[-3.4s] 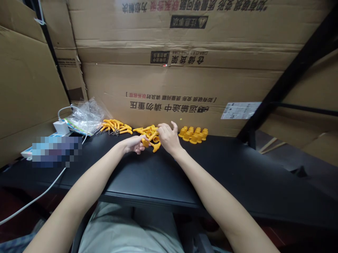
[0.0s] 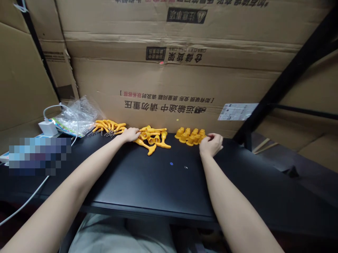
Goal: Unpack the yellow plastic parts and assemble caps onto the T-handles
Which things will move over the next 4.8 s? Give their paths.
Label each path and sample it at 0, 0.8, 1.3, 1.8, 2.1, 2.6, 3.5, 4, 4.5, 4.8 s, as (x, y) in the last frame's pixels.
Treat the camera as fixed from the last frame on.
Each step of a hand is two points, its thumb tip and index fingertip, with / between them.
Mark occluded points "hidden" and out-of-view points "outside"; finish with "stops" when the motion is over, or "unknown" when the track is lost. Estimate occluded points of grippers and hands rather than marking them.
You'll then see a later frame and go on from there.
yellow T-handle corkscrew: hidden (143, 119) (135, 134) (133, 133) (131, 140) (121, 128) (116, 125) hidden hidden hidden
yellow plastic cap: hidden (158, 126) (152, 133) (150, 133) (178, 123) (205, 140) (203, 139) (204, 139) (203, 142) (203, 142)
yellow T-handle corkscrew: (151, 149) (151, 149) (151, 149) (151, 149) (151, 149) (151, 149) (151, 149) (151, 149) (151, 144) (136, 121)
yellow plastic cap: (139, 142) (139, 142) (139, 142) (139, 142) (139, 142) (139, 142) (139, 142) (139, 142) (140, 140) (151, 133)
left hand: (137, 133)/(139, 133) (140, 126)/(150, 121) (138, 138)/(141, 133) (134, 138)/(135, 135) (136, 141)/(136, 144) (130, 133)/(125, 125) (121, 127)/(121, 124) (131, 131)/(136, 131) (138, 142)/(143, 141) (151, 132)/(149, 128)
right hand: (208, 139)/(207, 136) (158, 128)/(158, 116) (150, 136)/(147, 133) (148, 137)/(145, 135) (176, 124)/(176, 120) (200, 142)/(202, 142) (203, 143)/(206, 140) (204, 143)/(206, 140) (189, 128)/(187, 122) (148, 133)/(146, 128)

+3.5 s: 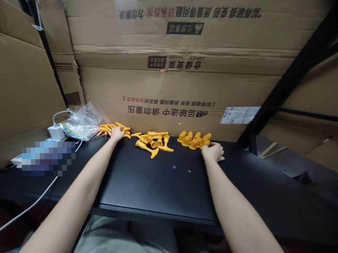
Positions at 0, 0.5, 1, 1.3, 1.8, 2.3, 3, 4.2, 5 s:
yellow T-handle corkscrew: (154, 153) (154, 153) (154, 147) (139, 126) (135, 134) (137, 138) (136, 140) (116, 124) (117, 129)
yellow plastic cap: (140, 144) (140, 144) (143, 144) (154, 137) (153, 141) (152, 139) (151, 142) (205, 145) (204, 146)
left hand: (124, 131)/(124, 128) (134, 134)/(139, 135) (141, 145)/(146, 145) (153, 136)/(151, 132) (139, 140)/(141, 133) (139, 142)/(141, 138) (140, 144)/(140, 139) (126, 130)/(124, 123) (124, 130)/(123, 126)
right hand: (206, 147)/(209, 144) (207, 147)/(209, 144) (191, 131)/(189, 126) (151, 137)/(148, 132) (150, 142)/(149, 139) (154, 139)/(150, 137) (153, 144)/(148, 141) (201, 147)/(206, 148) (200, 149)/(205, 149)

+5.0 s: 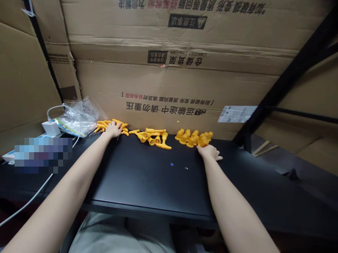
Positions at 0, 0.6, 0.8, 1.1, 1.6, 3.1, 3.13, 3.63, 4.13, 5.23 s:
yellow T-handle corkscrew: (135, 132) (135, 132) (135, 132) (134, 133) (139, 123) (114, 123) (113, 123) (115, 126) (116, 126) (125, 136)
yellow plastic cap: hidden hidden hidden hidden (150, 130) (162, 134) (162, 134) (161, 136) (166, 131) (209, 144)
left hand: (121, 127)/(121, 123) (117, 125)/(120, 121) (126, 131)/(133, 126) (134, 137)/(139, 135) (141, 128)/(147, 127) (119, 128)/(122, 124) (117, 127)/(120, 124) (123, 137)/(119, 127) (124, 136)/(120, 128) (129, 140)/(128, 144)
right hand: (197, 146)/(202, 147) (197, 141)/(209, 142) (197, 137)/(211, 135) (195, 133)/(202, 126) (162, 129)/(161, 125) (159, 137)/(159, 134) (159, 137)/(159, 134) (158, 138)/(158, 135) (163, 131)/(165, 130) (206, 145)/(204, 145)

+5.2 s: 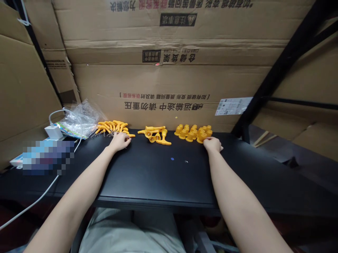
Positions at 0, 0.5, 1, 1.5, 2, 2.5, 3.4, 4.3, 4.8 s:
yellow T-handle corkscrew: (126, 135) (122, 128) hidden hidden hidden hidden hidden hidden hidden
yellow T-handle corkscrew: hidden hidden hidden hidden (136, 122) (134, 132) (140, 143) (134, 136) (121, 129)
yellow plastic cap: hidden hidden hidden (149, 133) (153, 127) (148, 132) (149, 134) (187, 120) (210, 137)
left hand: (130, 139)/(130, 143) (125, 135)/(128, 131) (128, 130)/(126, 123) (137, 127)/(137, 120) (137, 132)/(138, 119) (137, 134)/(137, 129) (144, 142)/(142, 145) (139, 134)/(137, 135) (126, 128)/(125, 128)
right hand: (205, 139)/(203, 139) (212, 139)/(208, 136) (180, 127)/(177, 123) (149, 136)/(145, 132) (153, 130)/(149, 126) (146, 135)/(144, 131) (149, 136)/(146, 134) (185, 121)/(187, 115) (209, 137)/(212, 132)

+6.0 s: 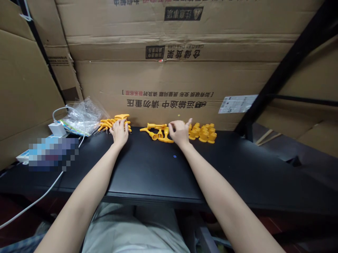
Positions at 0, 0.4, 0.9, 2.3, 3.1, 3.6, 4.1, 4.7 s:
yellow T-handle corkscrew: (145, 130) (145, 130) (142, 125) (135, 132) (131, 131) (129, 120) (129, 123) (131, 123)
yellow plastic cap: (154, 136) (154, 136) (153, 131) (151, 130) (153, 130) (159, 130) (159, 130) (164, 125)
left hand: (126, 124)/(127, 120) (125, 126)/(124, 121) (127, 127)/(126, 122) (139, 136)/(139, 131) (132, 133)/(132, 131) (133, 126)/(132, 121) (131, 127)/(131, 120) (136, 130)/(132, 124)
right hand: (169, 125)/(168, 125) (151, 138)/(152, 137) (151, 134)/(150, 129) (151, 132)/(147, 130) (153, 132)/(151, 130) (158, 132)/(156, 130) (157, 132)/(156, 129) (161, 125)/(161, 123)

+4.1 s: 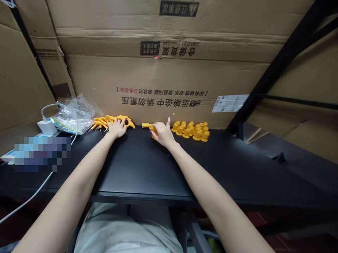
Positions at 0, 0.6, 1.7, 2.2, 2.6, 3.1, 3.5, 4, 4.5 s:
yellow plastic cap: (153, 129) (158, 123) hidden (202, 138) stops
yellow T-handle with cap: hidden hidden (161, 137) (161, 137) (161, 137) (160, 132) (158, 133) (153, 128) (148, 118)
left hand: (125, 125)/(125, 118) (131, 128)/(127, 122) (133, 139)/(135, 137) (132, 141)/(136, 137) (134, 137)/(137, 135) (136, 134)/(137, 132) (134, 132)/(136, 133) (135, 131)/(134, 124) (131, 133)/(132, 119)
right hand: (152, 130)/(151, 128) (156, 124)/(156, 122) unknown

